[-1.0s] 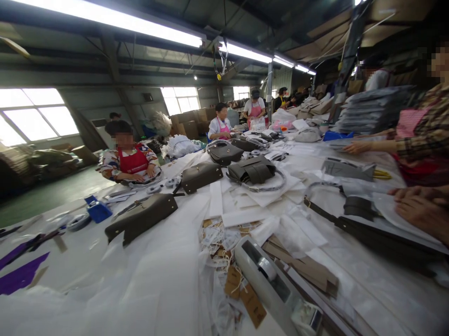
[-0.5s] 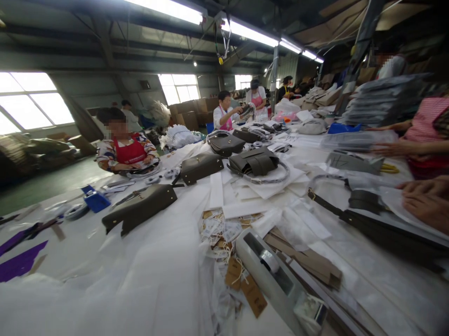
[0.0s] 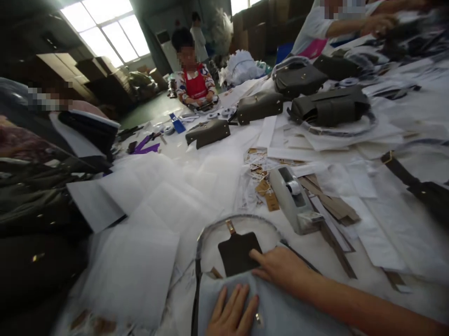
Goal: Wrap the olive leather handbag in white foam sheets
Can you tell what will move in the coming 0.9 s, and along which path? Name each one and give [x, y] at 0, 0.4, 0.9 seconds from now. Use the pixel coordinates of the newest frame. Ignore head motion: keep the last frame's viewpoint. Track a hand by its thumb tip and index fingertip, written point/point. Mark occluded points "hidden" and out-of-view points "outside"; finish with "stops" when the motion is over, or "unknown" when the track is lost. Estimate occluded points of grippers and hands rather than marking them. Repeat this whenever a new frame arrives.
olive leather handbag: [246, 285] [249, 296] [248, 308]
large white foam sheet: [270, 310] [275, 321] [269, 321]
right hand: [255, 273]/[255, 259] [253, 265]/[255, 259] [236, 265]/[227, 259]

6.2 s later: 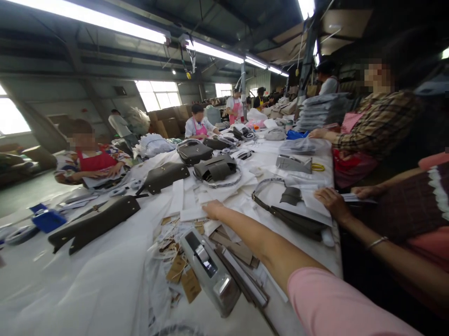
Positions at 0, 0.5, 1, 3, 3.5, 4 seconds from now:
folded white foam pad: [195, 213] [172, 197] hidden outside outside outside
right hand: [205, 217]/[204, 211] [191, 202]/[185, 195] unknown

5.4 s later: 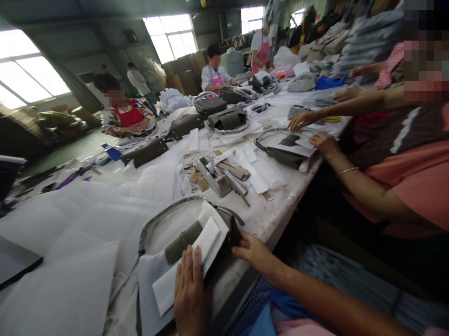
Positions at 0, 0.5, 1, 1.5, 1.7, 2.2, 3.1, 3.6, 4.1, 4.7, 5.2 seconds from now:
olive leather handbag: [188, 257] [192, 246] [190, 251] [189, 256] [188, 259] [187, 256] [187, 256] [189, 243] [189, 252] [179, 262] [171, 265]
large white foam sheet: [186, 275] [194, 259] [191, 266] [187, 274] [186, 276] [184, 269] [187, 272] [197, 247] [192, 266] [180, 283] [155, 292]
folded white foam pad: [191, 265] [201, 250] [196, 255] [190, 261] [192, 260] [191, 256] [188, 263] [204, 245] [192, 261] [183, 268] [155, 285]
white foam roll: hidden hidden hidden [312, 240] [253, 256] [217, 265] hidden hidden hidden hidden hidden
left hand: [200, 273]/[195, 250] [212, 272]/[202, 248] unknown
right hand: [229, 251]/[223, 233] [348, 262]/[350, 264] [341, 284]/[347, 289] [314, 237]/[300, 227] [279, 286]/[263, 274] [229, 258]/[216, 258] [233, 249]/[228, 249] [225, 245]/[216, 244] [244, 234]/[239, 217] [219, 242]/[216, 233] [246, 195]/[242, 192]

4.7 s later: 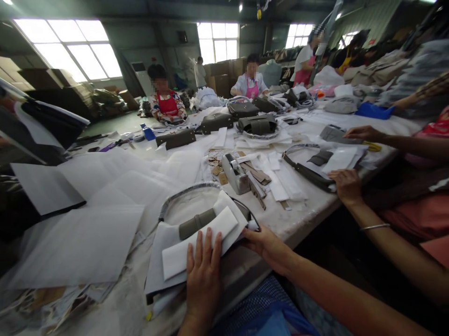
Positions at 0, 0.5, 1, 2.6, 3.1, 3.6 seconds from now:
olive leather handbag: [200, 235] [195, 234] [195, 226] [190, 230] [189, 229] [196, 229]
large white foam sheet: [198, 252] [179, 250] [178, 243] [172, 249] [171, 243] [193, 244]
folded white foam pad: [201, 243] [180, 245] [179, 240] [176, 243] [170, 243] [192, 235]
left hand: [213, 258]/[220, 234] [202, 249]/[194, 229] [201, 248]/[193, 228] [199, 246]/[187, 228] [193, 247]/[179, 229] [206, 248]/[207, 228]
right hand: [242, 227]/[236, 221] [268, 198]/[263, 194] [277, 182]/[275, 184] [276, 215]/[281, 200] [217, 197]/[215, 193] [232, 192]/[228, 191]

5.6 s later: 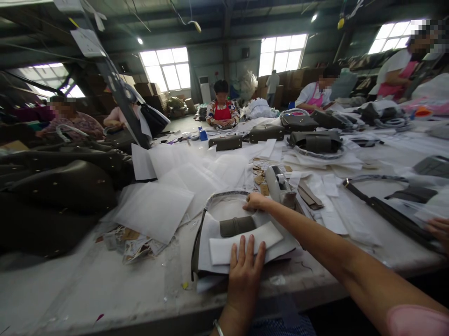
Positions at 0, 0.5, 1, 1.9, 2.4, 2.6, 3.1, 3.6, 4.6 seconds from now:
olive leather handbag: [239, 239] [237, 233] [232, 226] stops
large white foam sheet: [242, 251] [241, 244] [234, 238] [234, 236] [233, 238] [234, 238] [232, 236] [236, 238] [236, 239]
folded white foam pad: [246, 245] [242, 239] [237, 233] stops
thin white foam strip: [255, 191] [256, 194] [265, 228] [261, 219] [263, 217] [264, 216] [263, 216] [266, 222] [271, 225]
left hand: [260, 260]/[265, 243] [254, 253]/[260, 237] [246, 245]/[253, 229] [246, 246]/[259, 230] [266, 244]/[260, 231] [265, 244]/[261, 231] [264, 244]/[265, 230] [261, 245]/[265, 230] [260, 244]/[265, 230]
right hand: [242, 201]/[244, 201] [253, 205]/[251, 203] [281, 240]/[260, 238] [269, 240]/[260, 232] [272, 242]/[262, 234] [270, 245]/[262, 238] [246, 216]/[245, 214] [289, 264]/[280, 246] [291, 282]/[279, 285]

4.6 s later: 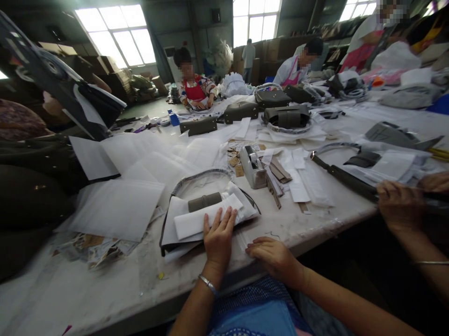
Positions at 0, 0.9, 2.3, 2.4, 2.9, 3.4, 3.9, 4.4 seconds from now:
folded white foam pad: [208, 217] [211, 221] [212, 221] [213, 221] [218, 217] [214, 219] stops
thin white foam strip: [242, 204] [238, 208] [239, 209] [239, 212] stops
left hand: [232, 224]/[236, 210] [235, 228]/[238, 220] stops
right hand: [258, 253]/[248, 258] [237, 213]/[235, 215] [237, 195]/[236, 193] [250, 174]/[249, 171] [251, 157]/[252, 162] [253, 152]/[256, 153] [265, 178]/[265, 184] [268, 180]/[269, 185]

